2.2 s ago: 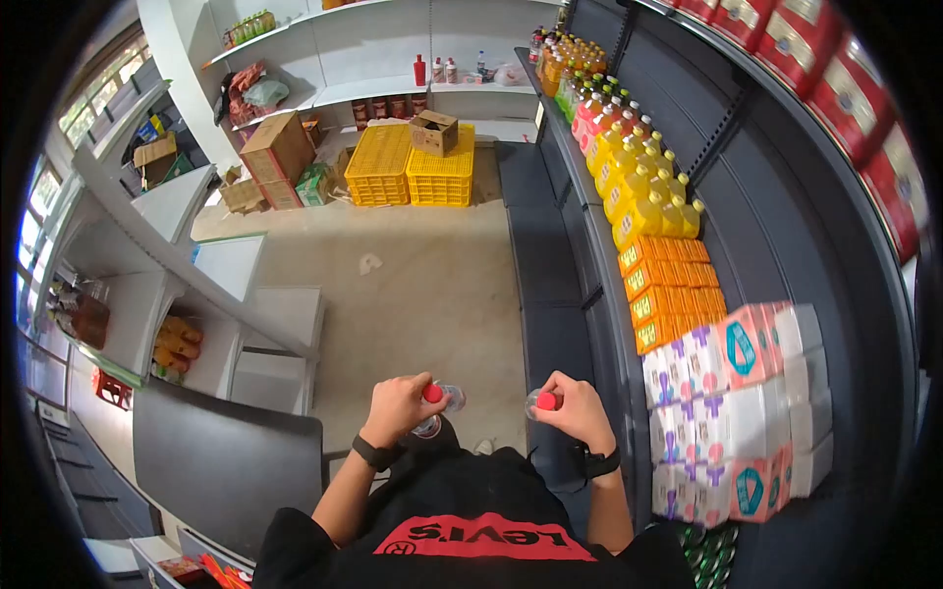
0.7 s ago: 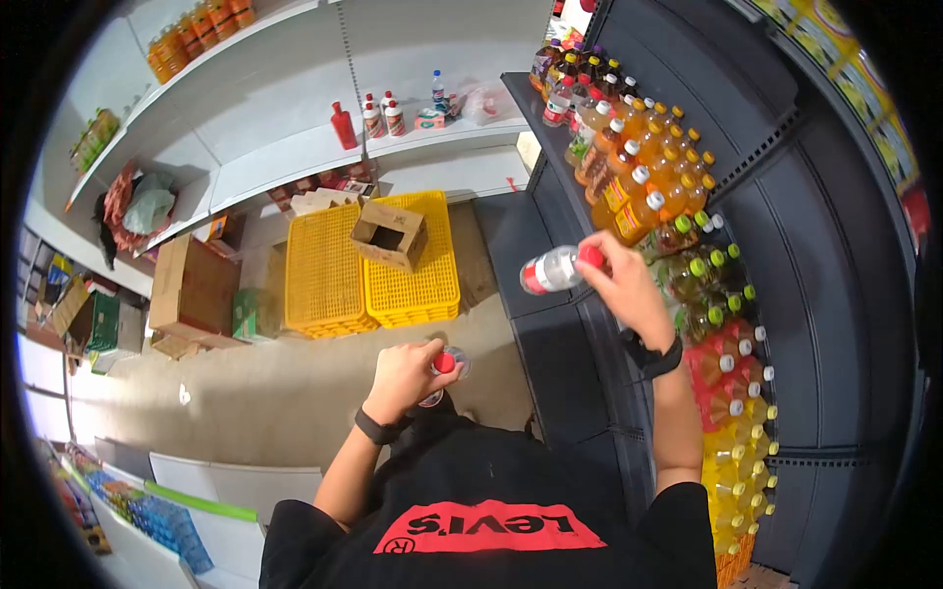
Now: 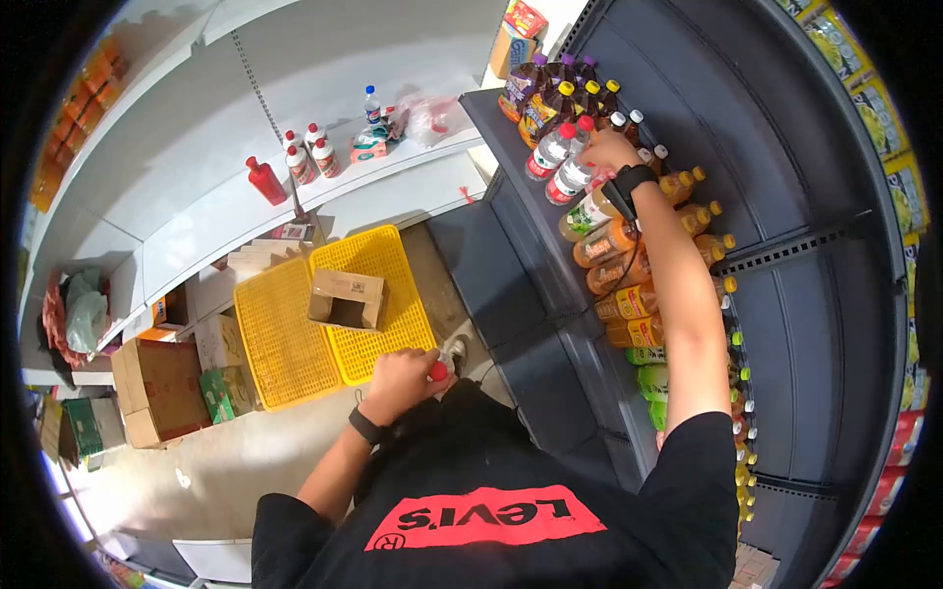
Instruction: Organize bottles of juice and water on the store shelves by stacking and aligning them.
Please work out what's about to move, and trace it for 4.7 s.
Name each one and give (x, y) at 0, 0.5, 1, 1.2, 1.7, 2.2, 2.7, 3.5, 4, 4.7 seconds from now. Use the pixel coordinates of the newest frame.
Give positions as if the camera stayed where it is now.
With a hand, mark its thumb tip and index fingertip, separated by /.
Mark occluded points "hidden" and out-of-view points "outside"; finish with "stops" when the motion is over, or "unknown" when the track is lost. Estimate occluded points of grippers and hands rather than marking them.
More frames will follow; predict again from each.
red-capped clear water bottle: (441, 371) (456, 306) (488, 236) (516, 200) (658, 128) (623, 160) (604, 175) stops
red-capped clear water bottle: hidden hidden (459, 225) (510, 167) (528, 103) (537, 122) (540, 113) (537, 121) (540, 123) (537, 130)
left hand: (450, 378)/(429, 368) (467, 311)/(444, 299) (487, 242)/(483, 215) (521, 209)/(515, 178) (557, 94)/(545, 89) (572, 104)/(561, 101) (539, 132)/(541, 103) (532, 156)/(527, 118) (528, 159)/(520, 134) (554, 306)/(553, 299)
right hand: (575, 160)/(589, 158) (585, 155)/(593, 127) (468, 250)/(485, 208) (498, 216)/(517, 185) (644, 131)/(671, 123) (621, 166)/(641, 145) (618, 182)/(625, 170) (668, 131)/(675, 130) (587, 293)/(587, 284) (520, 452)/(528, 440)

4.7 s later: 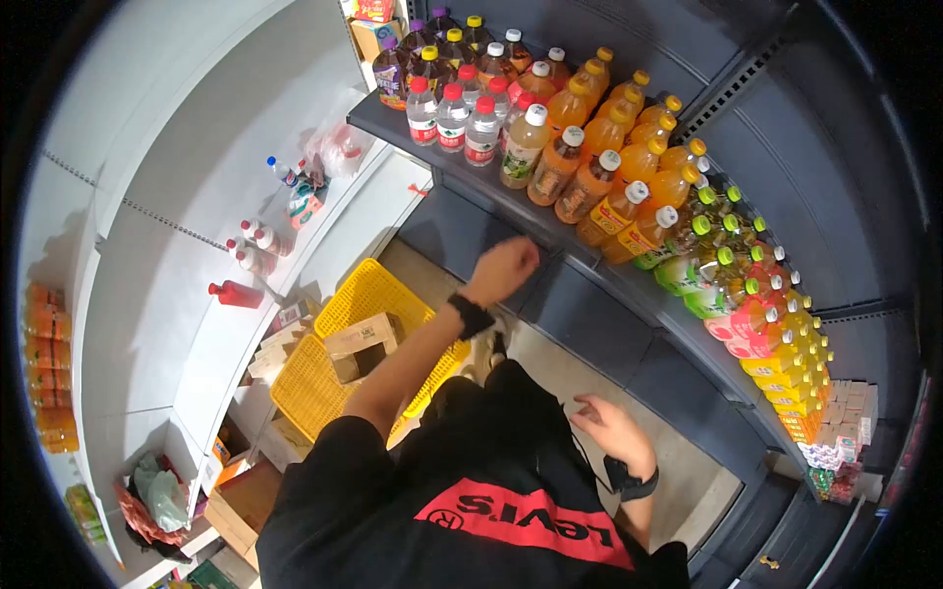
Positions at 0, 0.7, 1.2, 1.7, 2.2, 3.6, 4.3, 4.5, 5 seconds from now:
left hand: (535, 262)/(532, 256) (678, 489)/(681, 483) (739, 532)/(739, 528) (767, 543)/(765, 541) (770, 568)/(768, 567) outside outside outside outside
right hand: (573, 418)/(576, 401) (690, 519)/(687, 512) (737, 555)/(734, 549) (759, 561)/(755, 558) (758, 584)/(755, 581) outside outside outside outside

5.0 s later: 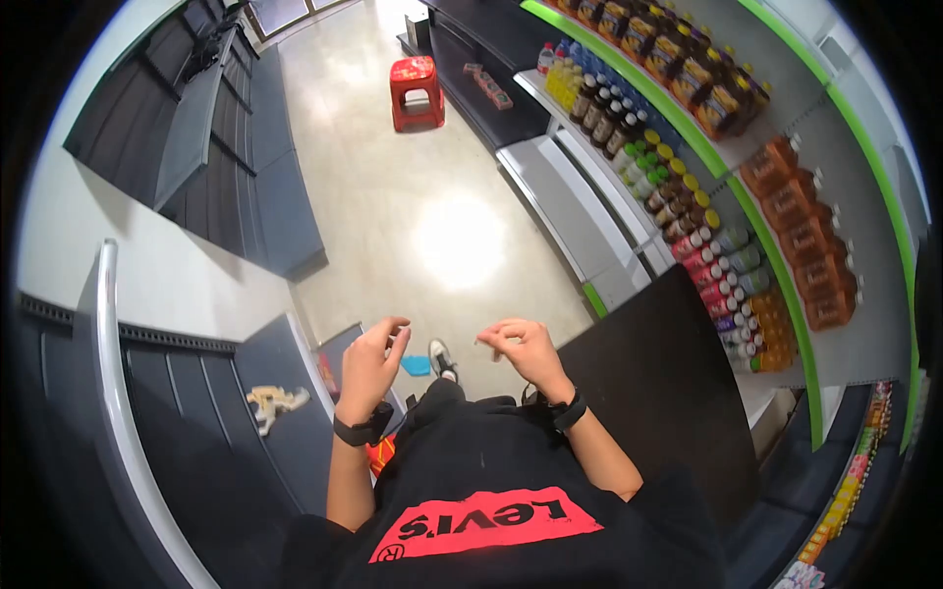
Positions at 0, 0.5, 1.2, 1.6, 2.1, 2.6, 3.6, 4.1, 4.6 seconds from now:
red-capped clear water bottle: (547, 60) (547, 60) (547, 60) (532, 66) (510, 75) (484, 87) (473, 312) (505, 527) (587, 585)
red-capped clear water bottle: hidden (555, 62) (555, 62) (532, 82) (497, 115) (455, 160) (360, 330) (407, 479) outside
left hand: (406, 332)/(403, 324) (434, 150)/(434, 150) (512, 52)/(510, 54) (541, 54)/(544, 55) (532, 53)/(539, 52) (486, 85)/(494, 82) (470, 319)/(485, 337) (507, 532)/(527, 541) outside
right hand: (484, 337)/(484, 343) (475, 171)/(467, 166) (527, 74)/(531, 73) (552, 44)/(554, 47) (534, 55)/(540, 57) (452, 143)/(449, 152) (353, 331)/(343, 341) (405, 487)/(400, 498) outside

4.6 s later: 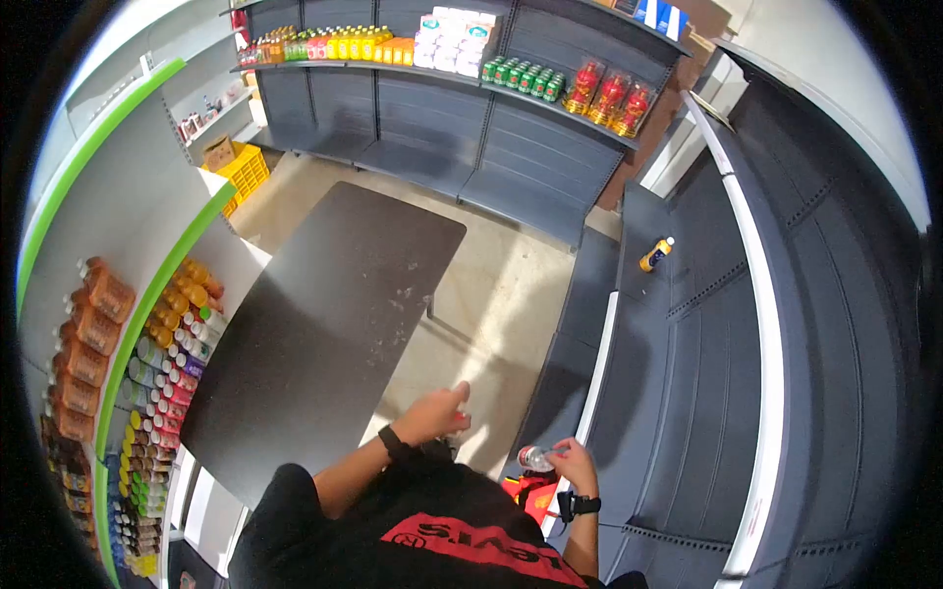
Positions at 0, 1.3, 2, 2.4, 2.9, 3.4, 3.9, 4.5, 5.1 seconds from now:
red-capped clear water bottle: (454, 434) (517, 126) (438, 91) (392, 79) (325, 72) (284, 68) (250, 66) (235, 63) (226, 58)
red-capped clear water bottle: (536, 458) (550, 135) (469, 83) (418, 68) (349, 61) (312, 64) (280, 63) (246, 52) (228, 49)
left hand: (466, 418)/(462, 396) (515, 149)/(509, 147) (434, 112)/(428, 111) (391, 98)/(383, 99) (329, 90)/(323, 91) (286, 84)/(281, 86) (252, 78)/(249, 79) (236, 72)/(236, 72) (227, 57)/(230, 54)
right hand: (545, 456)/(555, 449) (554, 155)/(557, 155) (474, 103)/(474, 101) (420, 86)/(419, 84) (358, 76)/(358, 74) (319, 78)/(320, 78) (289, 74)/(289, 73) (254, 62)/(255, 61) (232, 52)/(234, 52)

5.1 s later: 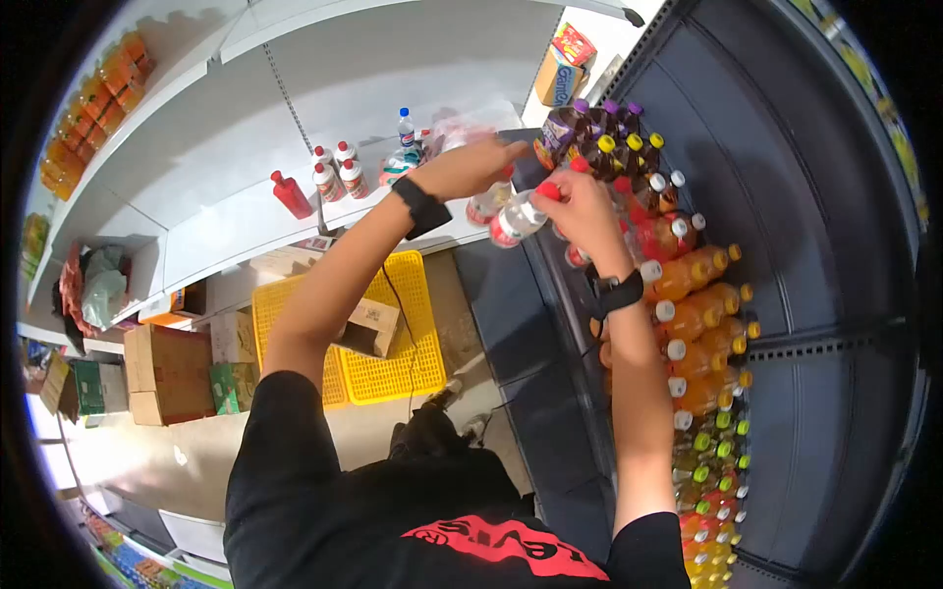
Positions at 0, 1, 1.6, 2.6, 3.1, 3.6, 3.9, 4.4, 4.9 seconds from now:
red-capped clear water bottle: (488, 203) (537, 133) (541, 134) (539, 135) (537, 133) (537, 132) (537, 131) (537, 140) (537, 140)
red-capped clear water bottle: (520, 218) (549, 156) (552, 159) stops
left hand: (502, 175)/(524, 157) (547, 197)/(518, 128) (549, 202)/(521, 134) (546, 215)/(517, 143) (526, 147)/(514, 136) unknown
right hand: (534, 198)/(545, 196) (581, 227)/(582, 224) (546, 230)/(563, 209) (517, 382)/(514, 368) (541, 475)/(536, 471) (484, 532)/(484, 524) (519, 506)/(513, 502) (507, 521)/(507, 513) (492, 531)/(493, 527)

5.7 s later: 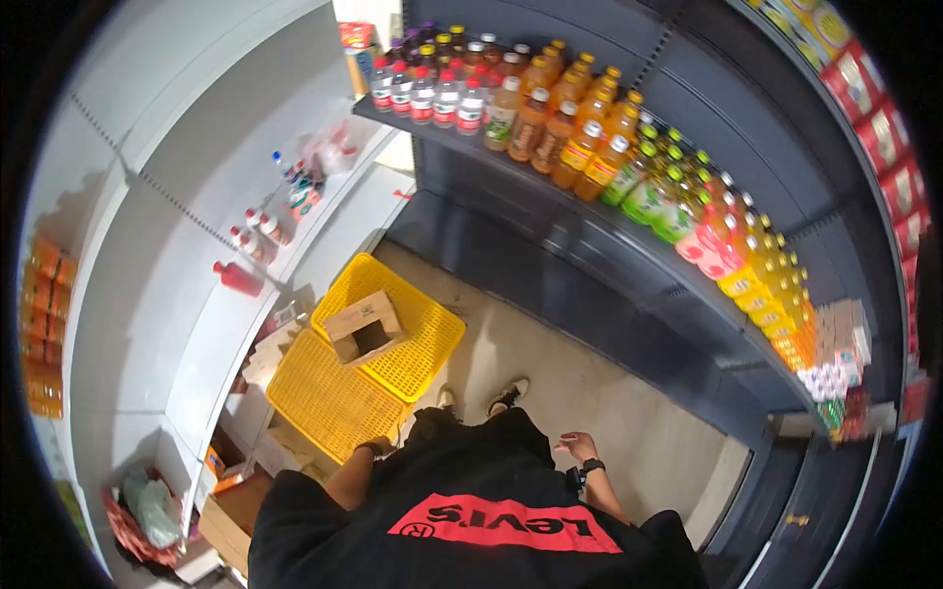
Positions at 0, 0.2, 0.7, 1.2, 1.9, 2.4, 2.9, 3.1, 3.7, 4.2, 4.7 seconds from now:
left hand: (399, 449)/(389, 454) (407, 411)/(400, 414) (462, 403)/(451, 398) (531, 310)/(519, 314) (576, 180)/(567, 184) (566, 175)/(560, 178) (614, 198)/(603, 207) (621, 194)/(613, 204) (621, 206)/(613, 202) (585, 253)/(581, 250) (639, 228)/(636, 214)
right hand: (557, 441)/(558, 438) (567, 460)/(562, 456) (577, 478)/(572, 474) (595, 471)/(591, 468) (576, 439)/(576, 433) (597, 408)/(593, 404) (587, 445)/(585, 442) (582, 453)/(580, 450) (576, 447)/(573, 444) (587, 442)/(583, 440) (589, 447)/(584, 445)

